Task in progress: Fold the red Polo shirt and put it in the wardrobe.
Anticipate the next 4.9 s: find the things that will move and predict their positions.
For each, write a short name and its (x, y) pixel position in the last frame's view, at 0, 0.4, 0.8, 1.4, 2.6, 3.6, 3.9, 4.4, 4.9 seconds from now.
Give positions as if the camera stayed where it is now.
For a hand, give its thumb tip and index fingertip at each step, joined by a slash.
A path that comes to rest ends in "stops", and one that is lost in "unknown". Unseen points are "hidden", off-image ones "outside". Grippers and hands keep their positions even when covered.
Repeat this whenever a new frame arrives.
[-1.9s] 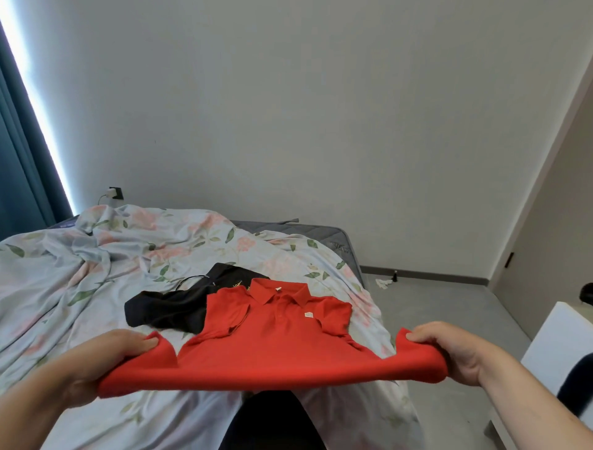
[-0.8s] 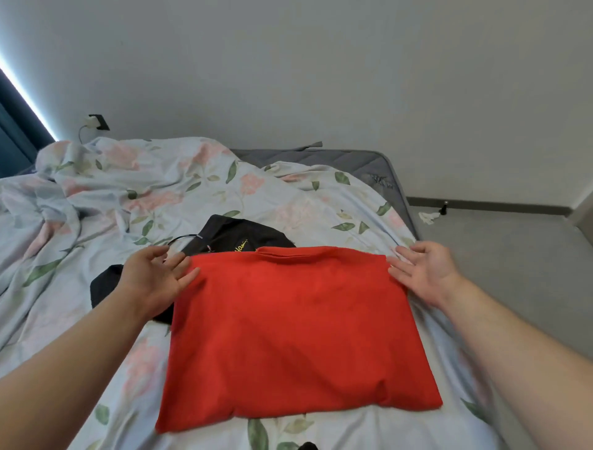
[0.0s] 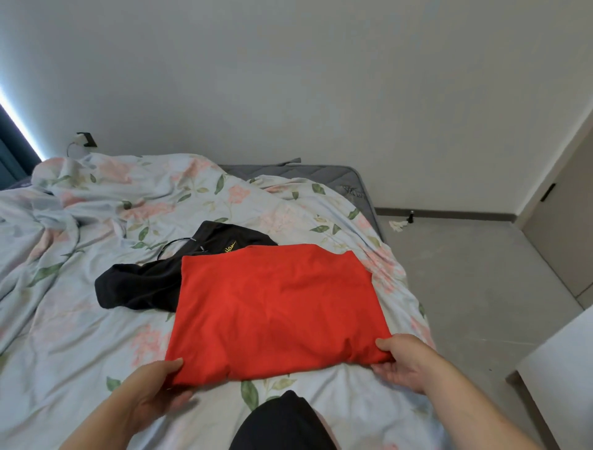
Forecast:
red polo shirt: (278, 314) (270, 307) (265, 291) (283, 298) (284, 281) (302, 322) (297, 312) (290, 306) (265, 296)
left hand: (184, 371)/(187, 376) (138, 333)/(148, 319) outside/(98, 238) (132, 230)/(172, 241) (195, 294)/(199, 292) (289, 335)/(282, 321) (378, 312)/(370, 305) (366, 299)/(362, 296) (260, 272)/(270, 254)
right hand: (376, 346)/(375, 347) (404, 311)/(394, 291) (489, 263)/(420, 223) (425, 252)/(389, 236) (371, 292)/(371, 285) (394, 353)/(395, 351) (387, 362)/(381, 352) (368, 357)/(370, 357) (255, 317)/(243, 309)

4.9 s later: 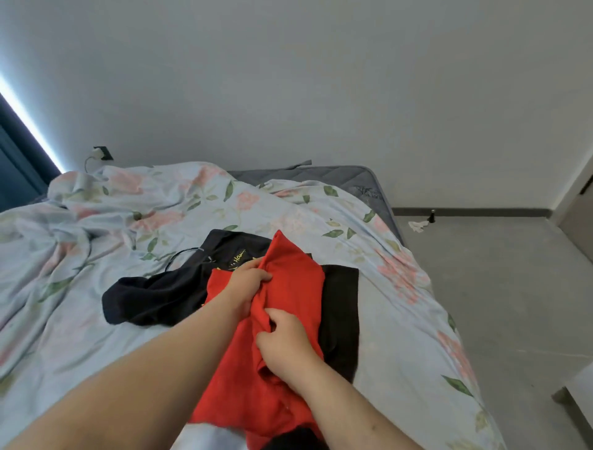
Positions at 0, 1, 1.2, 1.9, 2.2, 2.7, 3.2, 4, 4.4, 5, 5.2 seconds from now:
red polo shirt: (273, 311) (229, 343) (223, 340) (220, 411) (220, 388) (245, 353) (252, 359) (251, 356) (251, 356) (244, 373) (252, 380)
left hand: (268, 283)/(278, 263) (192, 385)/(197, 381) (171, 385)/(177, 376) outside/(168, 439) outside/(156, 422) (195, 322)/(188, 339) (208, 332)/(206, 347) (244, 352)/(241, 322) (245, 350)/(242, 324) (225, 373)/(205, 380) (218, 384)/(217, 383)
right hand: (261, 335)/(249, 326) (245, 388)/(258, 374) (262, 366)/(262, 363) (283, 447)/(279, 378) (279, 395)/(276, 386) (297, 323)/(300, 336) (295, 330)/(300, 353) (253, 349)/(263, 312) (254, 343)/(266, 310) (259, 356)/(281, 358) (274, 362)/(286, 358)

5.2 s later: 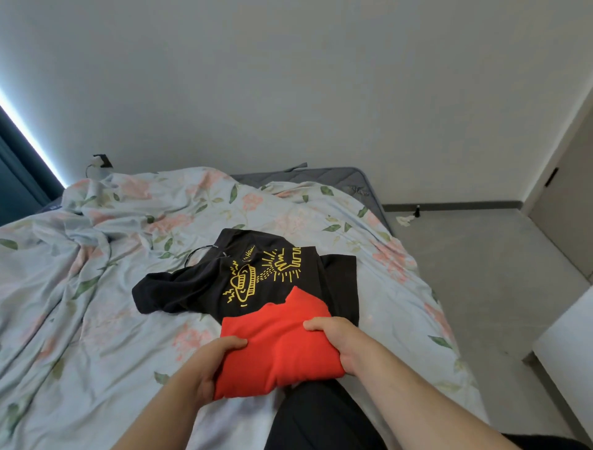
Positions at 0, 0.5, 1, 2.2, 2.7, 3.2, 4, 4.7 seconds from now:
red polo shirt: (278, 345) (391, 343) (401, 343) outside outside outside outside outside
left hand: (254, 346)/(250, 349) (364, 334)/(356, 323) (390, 327)/(376, 323) outside outside outside outside outside
right hand: (298, 326)/(304, 326) (433, 338)/(425, 337) (439, 327)/(435, 317) outside outside outside outside unknown

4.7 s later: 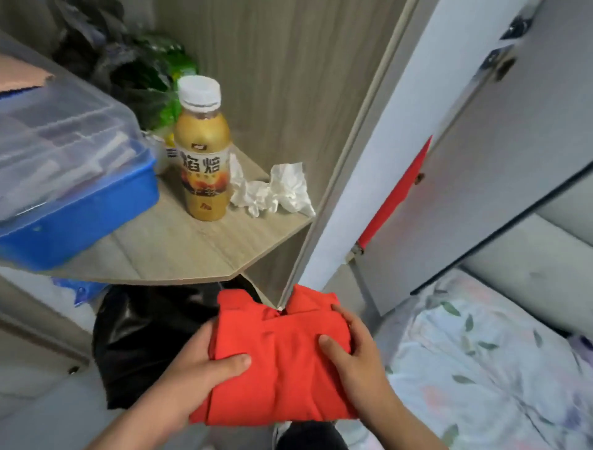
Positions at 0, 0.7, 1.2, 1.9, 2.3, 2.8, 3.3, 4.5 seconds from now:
red polo shirt: (281, 362) (474, 226) (533, 141) outside outside outside outside outside
left hand: (255, 388)/(247, 324) (457, 209)/(441, 188) (506, 127)/(500, 112) (564, 41)/(549, 22) outside outside outside (506, 19)/outside
right hand: (317, 339)/(328, 307) (516, 232)/(538, 217) (577, 149)/outside outside outside outside outside (517, 20)/(526, 1)

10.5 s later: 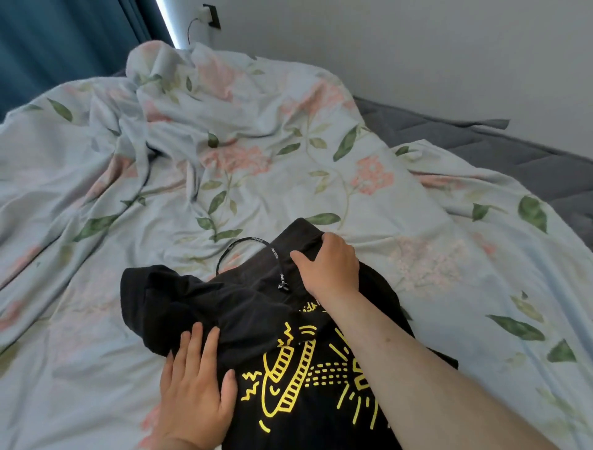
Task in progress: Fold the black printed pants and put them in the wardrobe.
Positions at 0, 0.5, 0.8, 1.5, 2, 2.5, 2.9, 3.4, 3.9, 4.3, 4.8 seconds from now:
black shorts with yellow print: (283, 339) outside hidden hidden hidden hidden hidden hidden (471, 386) (451, 437) outside
left hand: (229, 372)/(216, 334) (221, 387)/(217, 347) (95, 335)/(138, 353) unknown
right hand: (294, 248)/(321, 240) (298, 385)/(325, 439) outside unknown

